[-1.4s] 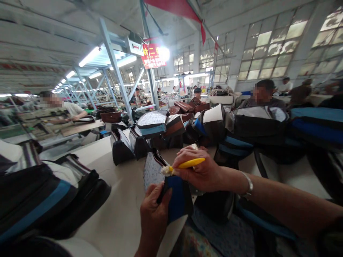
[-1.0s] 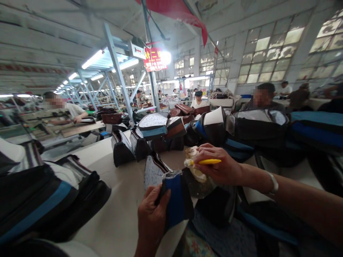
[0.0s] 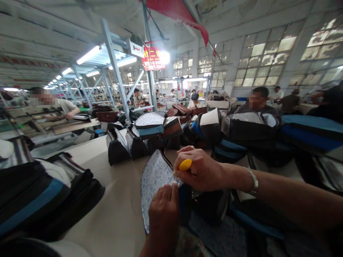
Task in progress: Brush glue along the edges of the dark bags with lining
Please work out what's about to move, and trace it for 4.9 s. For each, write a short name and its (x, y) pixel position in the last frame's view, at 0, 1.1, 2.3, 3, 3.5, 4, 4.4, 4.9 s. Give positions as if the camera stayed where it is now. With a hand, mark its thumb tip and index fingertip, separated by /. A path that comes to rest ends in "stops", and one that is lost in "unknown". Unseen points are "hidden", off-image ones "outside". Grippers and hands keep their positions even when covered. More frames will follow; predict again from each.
yellow-handled glue brush: (184, 166) (154, 188) (196, 152) (184, 171) (163, 174) (153, 181) (169, 171) (160, 184)
dark lined bag with royal blue stripe: (162, 187) (144, 205) (148, 200) (134, 198) (138, 195) (135, 202) (135, 200) (139, 208)
left hand: (171, 193)/(175, 185) (139, 227)/(127, 217) (117, 185)/(118, 181) (172, 192)/(161, 189) (159, 206)/(163, 201) (157, 211)/(161, 205) (152, 210)/(155, 203) (151, 207)/(149, 199)
right hand: (178, 169)/(183, 171) (160, 178)/(163, 187) (192, 152)/(192, 151) (188, 164)/(189, 169) (157, 180)/(161, 183) (151, 187)/(157, 188) (159, 178)/(161, 180) (159, 188)/(159, 187)

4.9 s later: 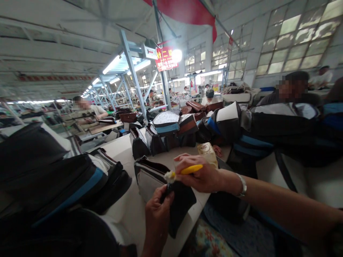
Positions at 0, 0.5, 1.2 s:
yellow-handled glue brush: (182, 172) (191, 167) (174, 190)
dark lined bag with royal blue stripe: (163, 193) (165, 193) (162, 209)
left hand: (173, 192)/(171, 186) (170, 195)/(166, 189) (163, 225)/(143, 212)
right hand: (181, 175)/(181, 174) (186, 172)/(187, 173) (180, 178)/(181, 189)

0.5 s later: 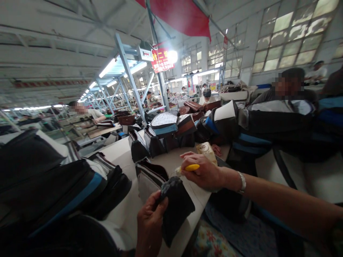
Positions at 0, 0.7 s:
yellow-handled glue brush: (188, 168) (171, 193)
dark lined bag with royal blue stripe: (163, 196) (160, 212)
left hand: (167, 198)/(165, 192) (161, 229)/(141, 216)
right hand: (183, 174)/(184, 175) (177, 181)/(178, 191)

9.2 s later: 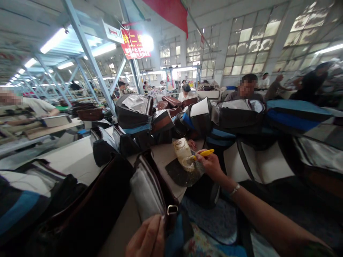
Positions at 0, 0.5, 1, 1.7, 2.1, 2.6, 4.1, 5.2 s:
yellow-handled glue brush: (200, 155) (188, 158) (193, 160) (194, 144) (184, 161) (187, 156) (160, 182) (139, 186)
dark lined bag with light blue stripe and buckle: (156, 207) (159, 189) (159, 188) (167, 182) (167, 183) (170, 183) (153, 190) (154, 204)
left hand: (153, 227)/(162, 216) (140, 212)/(140, 204) (145, 216)/(141, 206) (162, 189)/(164, 186) (164, 188)/(167, 185) (165, 186)/(167, 183) (142, 219)/(134, 217) (138, 201)/(136, 199)
right hand: (196, 156)/(196, 156) (185, 160)/(187, 161) (189, 162)/(189, 163) (184, 151)/(184, 151) (180, 169)/(181, 170) (178, 167)/(179, 167) (163, 171)/(166, 175) (136, 185)/(137, 186)

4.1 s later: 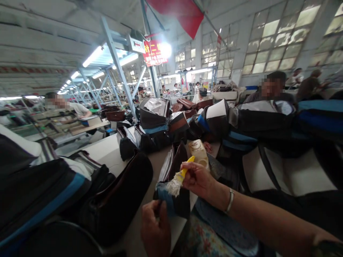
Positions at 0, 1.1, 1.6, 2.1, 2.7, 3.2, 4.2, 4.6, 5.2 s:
yellow-handled glue brush: (181, 175) (167, 173) (219, 125) (207, 163) (204, 165) (203, 159) (194, 164) (192, 162) (198, 157)
dark lined bag with light blue stripe and buckle: (174, 182) (175, 194) (166, 185) (181, 179) (179, 187) (181, 191) (179, 183) (180, 184) (162, 187)
left hand: (165, 205)/(158, 202) (163, 189)/(160, 187) (140, 179)/(140, 173) (170, 154)/(168, 152) (180, 199)/(180, 198) (179, 194)/(179, 193) (180, 193)/(183, 182) (180, 195)/(186, 184) (148, 197)/(138, 194)
right hand: (184, 165)/(186, 169) (165, 172)/(165, 173) (219, 122)/(219, 125) (213, 158)/(215, 164) (207, 157)/(208, 163) (191, 166)/(192, 168) (187, 170)/(194, 172) (182, 174)/(189, 174) (194, 151)/(196, 154)

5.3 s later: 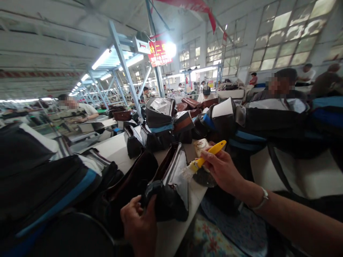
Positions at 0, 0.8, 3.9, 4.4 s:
dark lined bag with light blue stripe and buckle: (169, 184) (177, 175) hidden (187, 103)
left hand: (155, 197)/(142, 197) (166, 181)/(163, 176) unknown
right hand: (202, 151)/(204, 155) (195, 154)/(195, 158) unknown

